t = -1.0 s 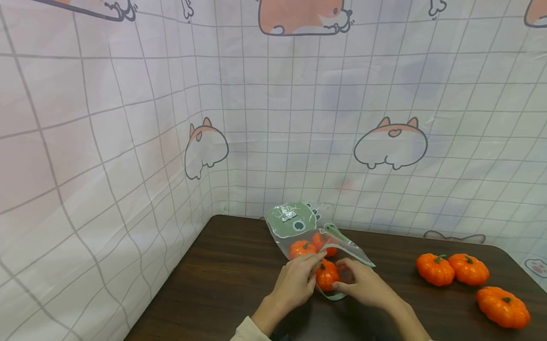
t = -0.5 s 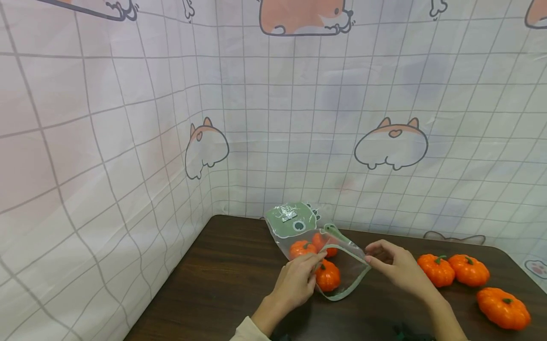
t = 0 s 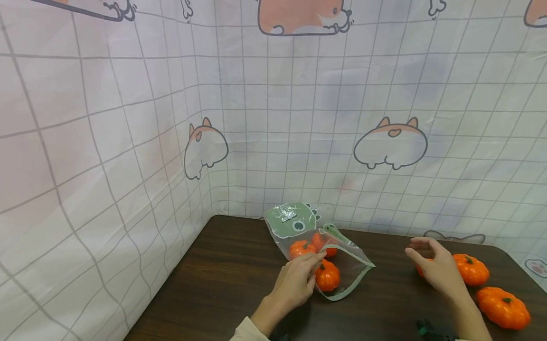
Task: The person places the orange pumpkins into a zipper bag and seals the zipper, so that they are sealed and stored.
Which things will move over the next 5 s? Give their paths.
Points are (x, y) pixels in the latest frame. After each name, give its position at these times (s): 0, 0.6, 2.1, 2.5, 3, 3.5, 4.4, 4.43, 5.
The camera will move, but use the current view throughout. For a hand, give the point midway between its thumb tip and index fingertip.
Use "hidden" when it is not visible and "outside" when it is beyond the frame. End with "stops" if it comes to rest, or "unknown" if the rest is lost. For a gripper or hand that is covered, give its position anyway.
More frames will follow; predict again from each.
small orange pumpkin: (425, 270) (425, 270) (426, 271) (423, 272) (420, 272) (414, 264) (386, 252) (384, 252) (370, 269)
right hand: (401, 241) (433, 248) (422, 261) (419, 262) (414, 261) (410, 255) (384, 247) (383, 247) (366, 262)

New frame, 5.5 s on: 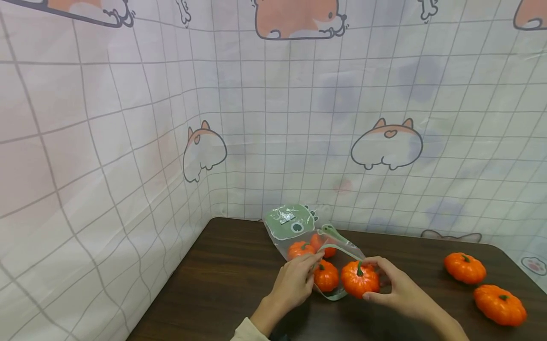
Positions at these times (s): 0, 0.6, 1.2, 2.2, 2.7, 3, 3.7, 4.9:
small orange pumpkin: (361, 279) (357, 280) (353, 276) (349, 270) (345, 270) (342, 270) (338, 261) (337, 263)
right hand: (357, 273) (350, 276) (345, 273) (347, 268) (346, 274) (342, 274) (327, 277) (413, 242)

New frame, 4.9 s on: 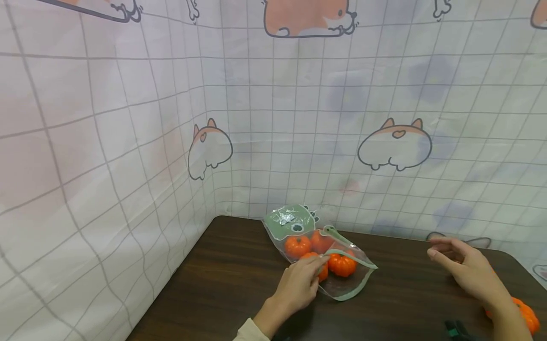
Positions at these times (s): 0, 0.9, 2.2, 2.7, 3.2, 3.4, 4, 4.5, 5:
small orange pumpkin: (521, 315) (521, 315) hidden hidden (498, 305) (495, 302) (479, 286) (467, 276) (444, 267)
right hand: (421, 245) (485, 254) unknown

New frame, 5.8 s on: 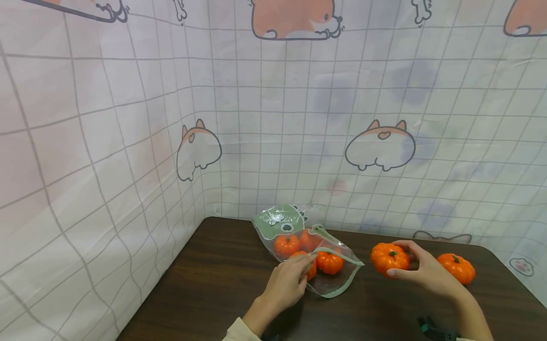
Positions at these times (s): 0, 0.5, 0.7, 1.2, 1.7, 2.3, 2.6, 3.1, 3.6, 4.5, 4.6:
small orange pumpkin: (390, 259) (372, 263) (365, 266) (349, 274) (335, 286) (329, 284) (326, 285) (323, 284) (320, 282) (314, 275) (314, 274)
right hand: (385, 252) (368, 257) (360, 259) (345, 266) (332, 278) (326, 274) (323, 276) (320, 275) (321, 278) (315, 277) (314, 276)

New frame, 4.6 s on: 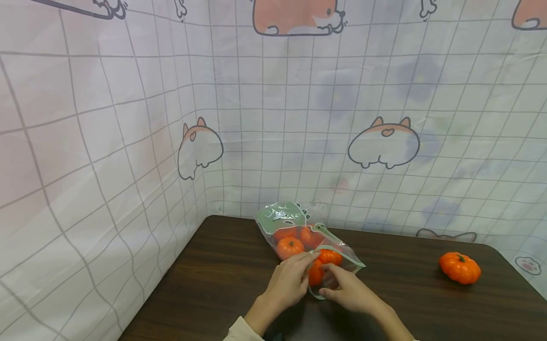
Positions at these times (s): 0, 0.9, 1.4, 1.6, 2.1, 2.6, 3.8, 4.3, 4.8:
right hand: (316, 275) (325, 272) (352, 255) (365, 248) (399, 239) (433, 241) (459, 261) unknown

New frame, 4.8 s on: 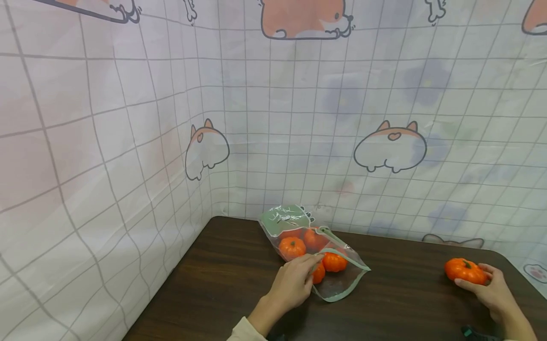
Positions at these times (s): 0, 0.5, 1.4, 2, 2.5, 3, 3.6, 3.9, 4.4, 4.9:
small orange pumpkin: (466, 273) (462, 275) (460, 279) (440, 271) (416, 262) (400, 262) (390, 268) (385, 270) (379, 273) (368, 280)
right hand: (461, 266) (459, 269) (457, 271) (437, 264) (416, 257) (401, 257) (390, 262) (386, 263) (378, 267) (368, 272)

